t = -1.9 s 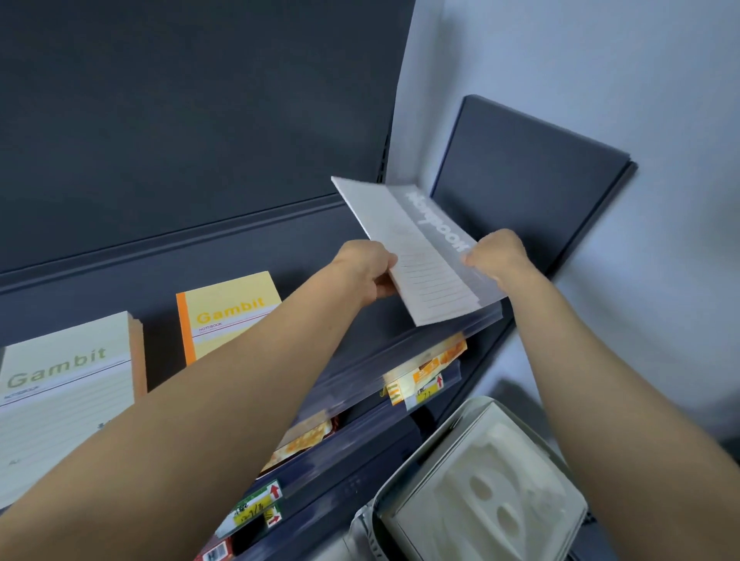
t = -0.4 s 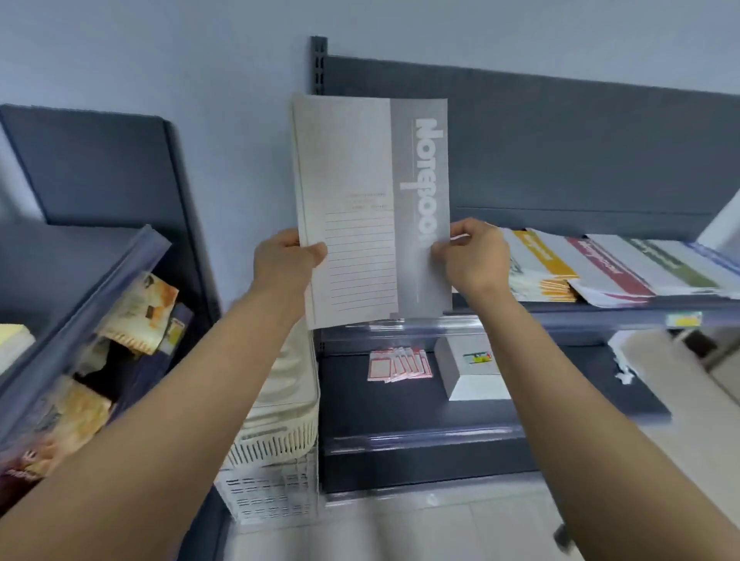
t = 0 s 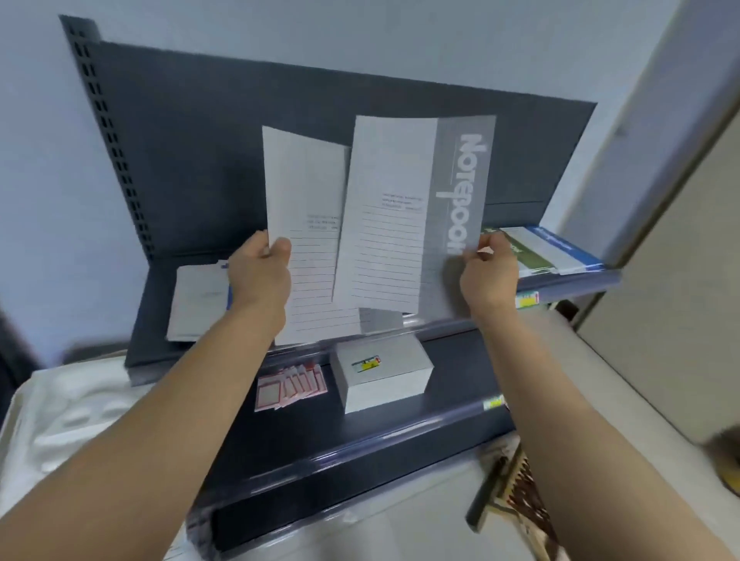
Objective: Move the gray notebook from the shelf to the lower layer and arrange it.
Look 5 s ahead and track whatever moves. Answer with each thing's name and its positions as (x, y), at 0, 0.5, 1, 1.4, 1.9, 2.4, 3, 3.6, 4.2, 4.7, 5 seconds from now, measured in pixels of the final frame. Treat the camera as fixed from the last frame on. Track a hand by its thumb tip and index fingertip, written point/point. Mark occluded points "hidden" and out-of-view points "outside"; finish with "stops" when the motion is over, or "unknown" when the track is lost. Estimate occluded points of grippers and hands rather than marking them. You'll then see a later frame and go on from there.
large gray notebook: (414, 215) (477, 159) (393, 161) (374, 183) (453, 189) (551, 196) (580, 184) (515, 202) (484, 210) (399, 219) (340, 220)
large gray notebook: (310, 237) (286, 206) (266, 223) (310, 250) (393, 210) (490, 220) (482, 217) (460, 227) (432, 252) (350, 277) (285, 273)
left hand: (282, 238)/(294, 243) (247, 224)/(254, 225) (215, 231)/(219, 231) (268, 240)/(276, 244) (375, 201)/(386, 204) (469, 212)/(475, 215) (456, 214)/(461, 216) (446, 218)/(445, 221) (422, 249)/(428, 247) (338, 265)/(338, 264) (266, 266)/(276, 263)
right hand: (474, 250)/(468, 247) (503, 203)/(501, 196) (431, 195)/(427, 188) (415, 200)/(411, 197) (494, 205)/(490, 201) (586, 208)/(584, 204) (609, 206)/(606, 198) (536, 208)/(530, 207) (474, 213)/(469, 211) (407, 221)/(400, 218) (363, 221)/(358, 220)

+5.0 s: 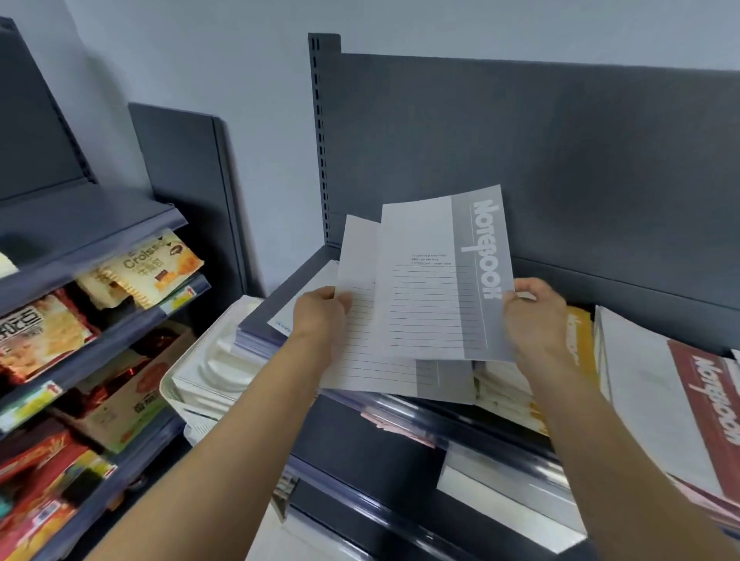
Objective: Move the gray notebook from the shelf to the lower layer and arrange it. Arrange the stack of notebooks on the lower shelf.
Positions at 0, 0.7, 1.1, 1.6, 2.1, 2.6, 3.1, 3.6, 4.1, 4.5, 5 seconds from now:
large gray notebook: (444, 278) (343, 259) (302, 250) (131, 240) (95, 220) (101, 229) (139, 218) stops
large gray notebook: (363, 312) (270, 264) (221, 247) hidden hidden hidden hidden hidden hidden hidden hidden
stack of blue notebooks: (303, 298) (303, 298) (303, 298) (303, 298) (303, 298) (303, 298) (303, 298) (303, 298) (328, 308) (337, 315) (341, 300)
left hand: (346, 297)/(357, 298) (269, 258)/(282, 259) (220, 237)/(233, 234) (33, 234)/(41, 237) (35, 224)/(26, 218) (51, 234)/(46, 225) (70, 163)/(72, 156) (233, 224)/(242, 219) (295, 279)/(294, 274) (322, 294)/(309, 289) (322, 271)/(318, 265)
right hand: (512, 287)/(503, 283) (400, 255)/(389, 249) (332, 248)/(332, 244) (140, 216)/(142, 211) (122, 191)/(105, 187) (135, 199)/(135, 198) (131, 150)/(148, 155) (282, 224)/(303, 230) (341, 252)/(358, 246) (372, 253)/(379, 246) (365, 241)/(376, 235)

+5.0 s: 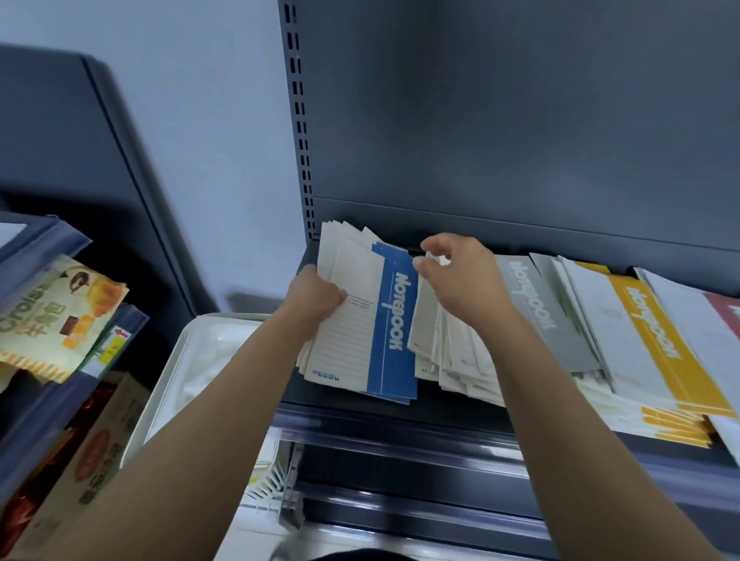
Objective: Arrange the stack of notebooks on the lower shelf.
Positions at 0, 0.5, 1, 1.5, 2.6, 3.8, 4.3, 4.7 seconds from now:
stack of blue notebooks: (364, 315) (344, 254) (344, 274) (330, 274) (337, 271) (329, 321) (332, 314) (332, 314)
left hand: (344, 289)/(331, 279) (306, 230)/(299, 216) (322, 249)/(321, 234) (270, 243)/(270, 229) (286, 237)/(298, 224) (295, 321)/(277, 314) (469, 302)/(428, 311) (486, 309)/(443, 315)
right hand: (422, 249)/(425, 234) (351, 231)/(394, 148) (363, 216)/(379, 221) (374, 219)/(376, 233) (404, 207)/(396, 210) (463, 249)/(466, 239) (530, 280)/(537, 266) (530, 315)/(551, 292)

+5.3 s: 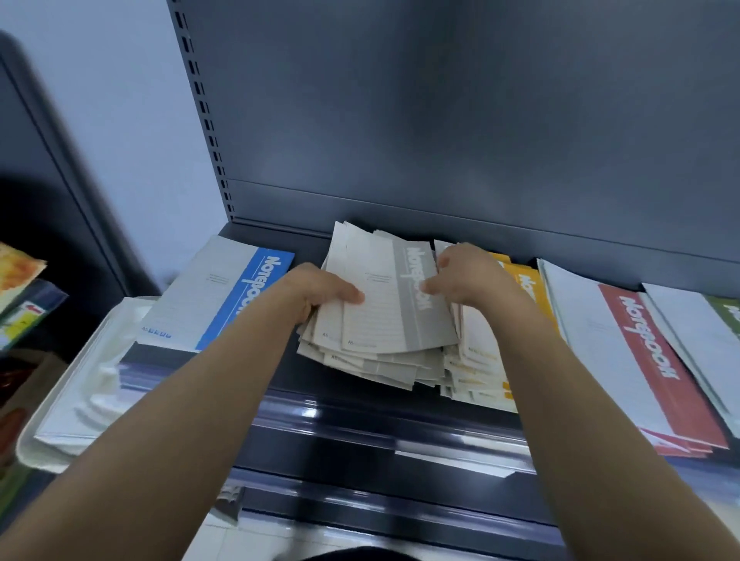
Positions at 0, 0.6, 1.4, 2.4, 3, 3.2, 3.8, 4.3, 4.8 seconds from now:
thick stack of gray notebooks: (382, 295) (370, 287) (382, 284) (381, 257) (266, 256) (250, 261) (255, 274) (247, 274) (243, 269)
left hand: (364, 301)/(348, 297) (351, 292)/(341, 289) (371, 292)/(363, 282) (367, 263)/(356, 227) (235, 255)/(228, 220) (226, 259)/(218, 227) (249, 274)/(241, 227) (244, 267)/(234, 227) (188, 277)/(134, 227)
right hand: (422, 284)/(437, 270) (436, 266)/(443, 260) (408, 255)/(419, 246) (406, 213)/(429, 150) (305, 222)/(326, 161) (292, 212)/(306, 173) (284, 197)/(298, 202) (291, 253)/(294, 211) (289, 252)/(294, 210)

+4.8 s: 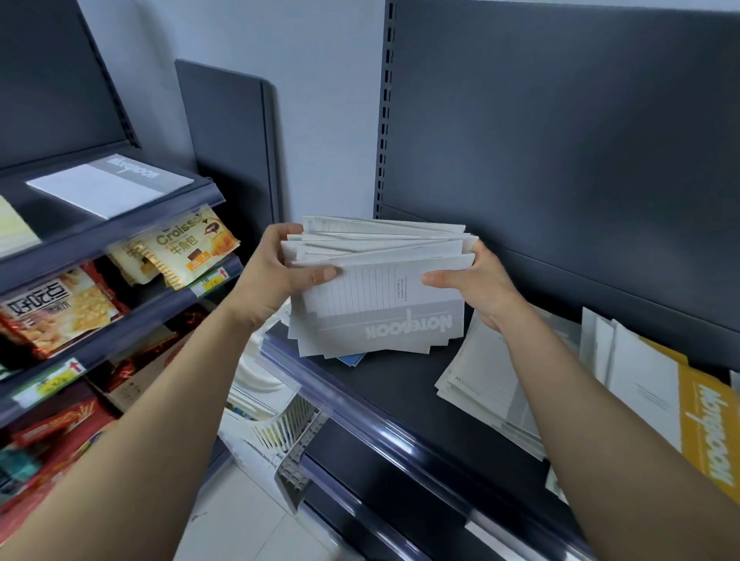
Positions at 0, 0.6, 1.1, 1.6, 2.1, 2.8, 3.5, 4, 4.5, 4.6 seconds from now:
thick stack of gray notebooks: (379, 287) (378, 282) (381, 283) (387, 292) (382, 292) (390, 289) (389, 289) (384, 296) (389, 301) (384, 287)
left hand: (335, 282)/(309, 233) (347, 284)/(313, 222) (353, 230)/(332, 219) (339, 211)/(333, 233) (332, 230)/(328, 229) (339, 227)/(344, 216) (323, 231)/(339, 237) (368, 223)/(336, 242) (386, 286)/(380, 244) (380, 280)/(366, 240)
right hand: (420, 282)/(436, 245) (431, 229)/(461, 207) (458, 234)/(453, 233) (454, 217)/(447, 222) (446, 240)/(440, 244) (455, 240)/(447, 233) (455, 232)/(454, 243) (461, 246)/(480, 260) (469, 224)/(448, 242) (490, 216)/(471, 225)

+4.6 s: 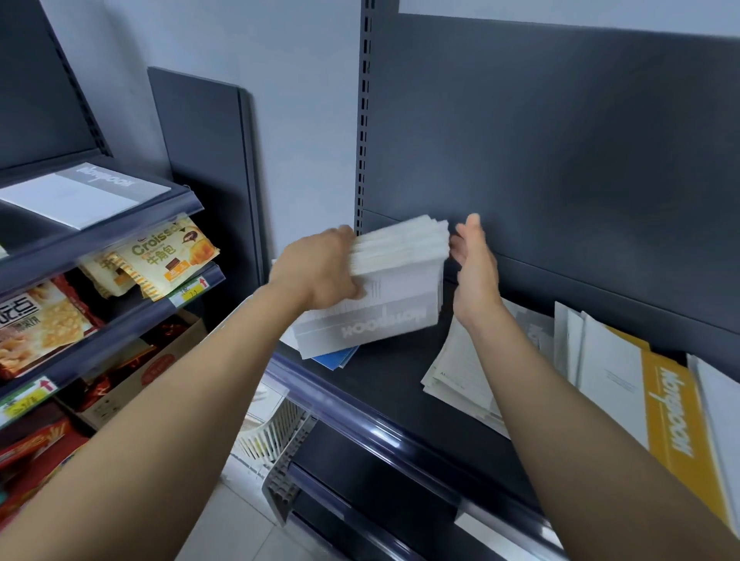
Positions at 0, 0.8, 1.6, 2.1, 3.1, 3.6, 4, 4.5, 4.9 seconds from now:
thick stack of gray notebooks: (370, 287) (371, 269) (440, 311) (359, 313) (367, 317) stops
thin stack of gray notebooks: (472, 365) (472, 365) (472, 365) (472, 365) (502, 356) (515, 330) (502, 345) (504, 365) (542, 370)
left hand: (365, 281)/(350, 243) (370, 301)/(348, 263) (438, 302)/(435, 308) (369, 309)/(359, 315) (483, 350)/(466, 334) (490, 328)/(478, 310) (466, 321)/(470, 303) (463, 335)/(436, 304) (485, 332)/(465, 306)
right hand: (467, 218)/(449, 227) (383, 277)/(394, 250) (467, 288)/(474, 293) (428, 293)/(440, 298) (513, 331)/(528, 317) (528, 324)/(540, 303) (539, 249)/(571, 243) (538, 279)/(532, 281) (534, 269)/(536, 270)

